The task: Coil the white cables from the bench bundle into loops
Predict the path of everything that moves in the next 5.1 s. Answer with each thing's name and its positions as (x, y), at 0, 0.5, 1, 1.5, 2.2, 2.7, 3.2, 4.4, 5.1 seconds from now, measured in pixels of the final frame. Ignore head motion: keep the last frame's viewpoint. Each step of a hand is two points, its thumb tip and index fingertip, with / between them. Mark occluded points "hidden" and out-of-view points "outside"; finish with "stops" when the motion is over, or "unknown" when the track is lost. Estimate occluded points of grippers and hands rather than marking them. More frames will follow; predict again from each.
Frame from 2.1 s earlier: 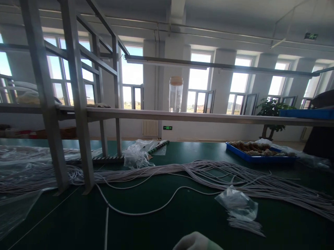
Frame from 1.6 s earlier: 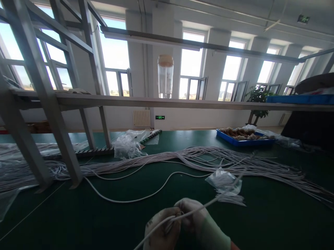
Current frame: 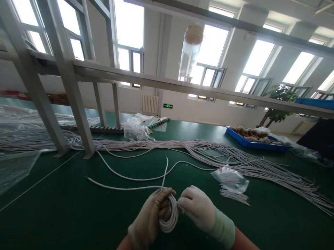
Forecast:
white cable: (169, 214) (168, 209) (168, 207) (168, 210) (168, 205) (164, 203) (171, 205) (172, 207) (172, 213)
white twist tie: (180, 206) (176, 199) (176, 203) (177, 200) hidden hidden hidden hidden hidden
left hand: (173, 210)/(171, 195) (166, 198)/(167, 188) (171, 189)/(173, 193) (171, 204)/(168, 190) unknown
right hand: (179, 208)/(178, 209) (183, 198)/(181, 199) (176, 202)/(182, 213) (180, 199)/(176, 199) (164, 217)/(163, 206) (171, 222)/(166, 212) (172, 204)/(167, 199) (177, 197)/(167, 200) (233, 195)/(227, 193)

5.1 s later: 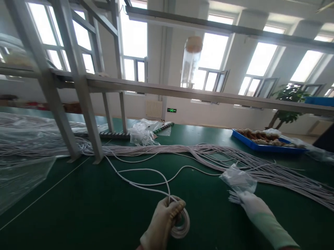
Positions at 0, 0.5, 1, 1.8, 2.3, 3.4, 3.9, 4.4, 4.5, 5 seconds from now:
white cable: (179, 219) (178, 218) (179, 217) (180, 220) (182, 226) (180, 216) (181, 217) (181, 220) stops
white twist tie: hidden hidden hidden (237, 198) (192, 217) (191, 197) (192, 195) (184, 203) (185, 201) (189, 202)
left hand: (180, 199)/(180, 201) (179, 197)/(179, 201) (184, 199)/(180, 201) (181, 200)/(179, 201) (184, 220)/(184, 208) (181, 214)/(178, 201) unknown
right hand: (244, 202)/(237, 200) (246, 200)/(242, 201) (245, 203)/(241, 201) (239, 203)/(235, 201) (197, 218)/(192, 220) (178, 217)/(179, 195) (188, 205)/(181, 193) (187, 203)/(184, 200) (187, 201)/(185, 199) (196, 201)/(192, 199)

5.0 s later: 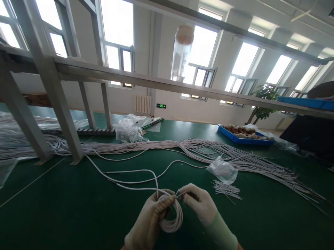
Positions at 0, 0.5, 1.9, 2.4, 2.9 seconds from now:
white cable: (171, 215) (173, 222) (166, 212) stops
white twist tie: (178, 195) (179, 202) (171, 196) (171, 196) (173, 199)
left hand: (173, 194)/(173, 195) (174, 206)/(175, 202) (165, 190)/(165, 191) unknown
right hand: (186, 193)/(182, 192) (181, 205)/(180, 205) (176, 203)/(173, 197) (173, 196)/(172, 201) (175, 197)/(174, 204)

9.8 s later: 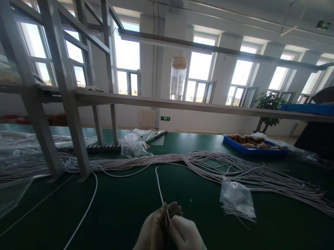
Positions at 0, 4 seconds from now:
white cable: (166, 214) (159, 214)
left hand: (171, 223)/(173, 211) (160, 199)/(165, 198)
right hand: (169, 224)/(165, 231) (185, 198)/(184, 207)

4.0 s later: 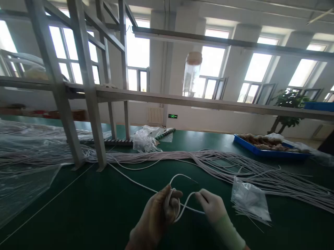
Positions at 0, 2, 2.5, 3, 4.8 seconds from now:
white cable: (172, 206) (171, 209) (172, 204) (172, 206) (166, 199)
right hand: (197, 194)/(196, 203) (198, 185)/(201, 194) (169, 225)/(169, 235) (185, 185)/(187, 191) (169, 224)/(167, 217)

